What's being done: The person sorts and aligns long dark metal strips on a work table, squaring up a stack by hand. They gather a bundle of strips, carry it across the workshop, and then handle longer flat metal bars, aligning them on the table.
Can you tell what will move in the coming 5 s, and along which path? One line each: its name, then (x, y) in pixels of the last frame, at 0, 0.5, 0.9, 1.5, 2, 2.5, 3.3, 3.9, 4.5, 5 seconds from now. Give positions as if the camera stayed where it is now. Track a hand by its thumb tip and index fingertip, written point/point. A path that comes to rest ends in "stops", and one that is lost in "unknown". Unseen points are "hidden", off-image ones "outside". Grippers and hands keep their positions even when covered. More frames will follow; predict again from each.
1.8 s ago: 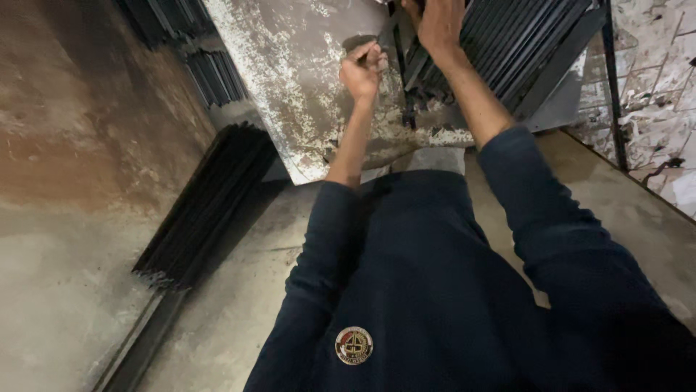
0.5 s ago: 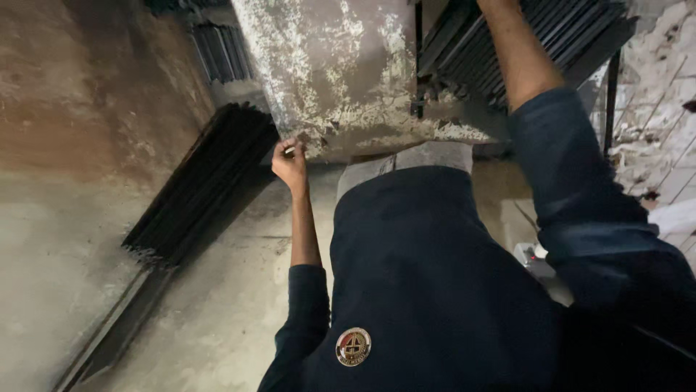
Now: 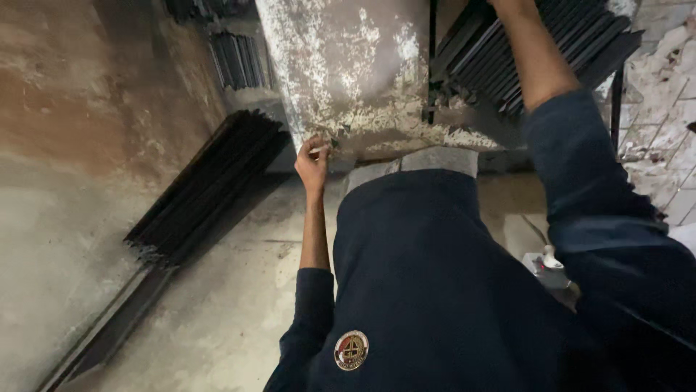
bundle of short black strips: (538, 49) (538, 49) (530, 71) (537, 43) (531, 53) (529, 58) (553, 27) (563, 40) (570, 17) (422, 114)
left hand: (326, 138)/(320, 132) (372, 147)/(372, 134) (523, 50)/outside (573, 25)/outside (584, 18)/outside (586, 34)/(548, 8) (604, 49)/outside (610, 48)/outside (600, 62)/outside (439, 165)/(406, 130)

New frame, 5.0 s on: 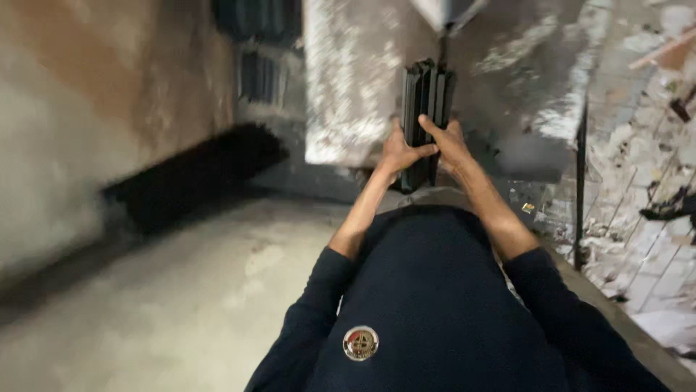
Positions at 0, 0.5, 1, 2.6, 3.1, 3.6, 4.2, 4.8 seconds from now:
bundle of short black strips: (424, 122) (333, 156) (262, 163) hidden hidden hidden (243, 72) (243, 72)
left hand: (438, 150)/(410, 120) (344, 174)/(315, 149) (269, 171)/(247, 155) unknown
right hand: (415, 110)/(422, 101) (298, 169)/(306, 148) (228, 157)/(239, 145) unknown

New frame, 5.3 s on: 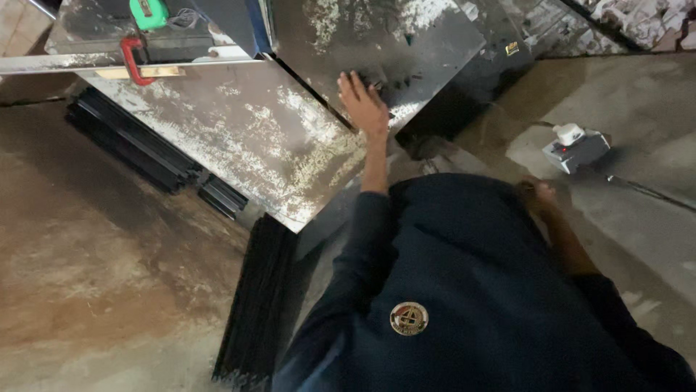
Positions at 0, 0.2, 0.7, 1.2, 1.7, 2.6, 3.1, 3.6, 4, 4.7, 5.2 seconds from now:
long dark flat bar: hidden hidden hidden hidden (578, 11) (578, 11) (534, 30) (495, 46) (501, 49) (498, 30) (517, 0)
left hand: (369, 64)/(343, 48) (383, 51)/(351, 31) (420, 23)/outside (411, 26)/(364, 2) outside (409, 79)/(389, 65) (388, 160)/(359, 143) (406, 59)/(386, 40) outside outside outside
right hand: (504, 173)/(509, 165) (514, 160)/(519, 150) (517, 181)/(519, 172) (547, 162)/(547, 159) (639, 23)/(638, 12) unknown

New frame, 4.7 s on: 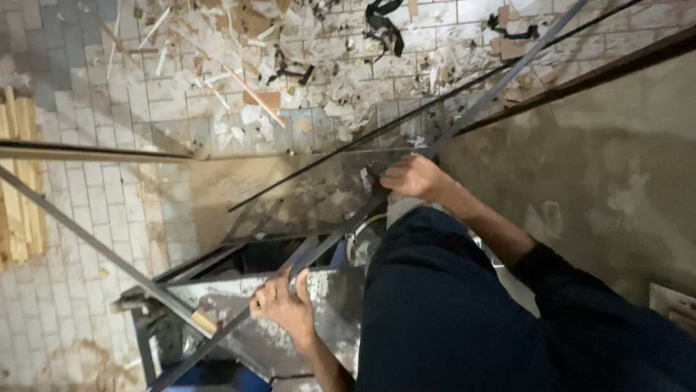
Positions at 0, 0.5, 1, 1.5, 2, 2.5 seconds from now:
long dark flat bar: (383, 196) (370, 190) (377, 195) (379, 206) (385, 214) (330, 318)
left hand: (306, 268)/(289, 266) (301, 279)/(278, 280) (304, 286)/(281, 280) (313, 294)/(290, 287) (333, 316)/(316, 314) (344, 359)/(329, 357)
right hand: (396, 192)/(388, 181) (392, 174)/(384, 159) (397, 173)/(406, 161) (404, 179)/(413, 169) (414, 202)/(408, 194) (400, 248)/(396, 231)

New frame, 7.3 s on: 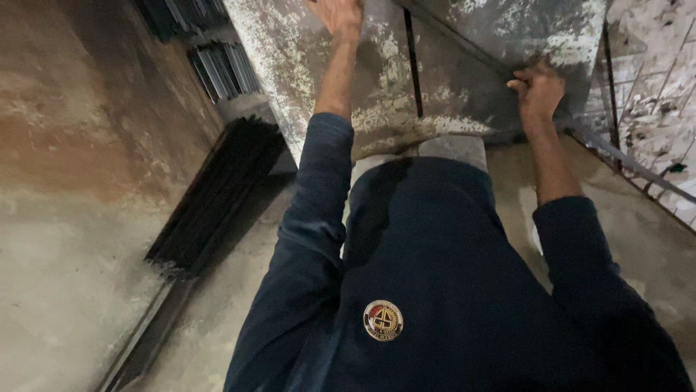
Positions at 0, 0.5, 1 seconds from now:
long dark flat bar: (511, 74) (521, 89) (548, 207)
right hand: (495, 70)/(510, 58) (516, 84)/(525, 75) (510, 168)/(516, 159)

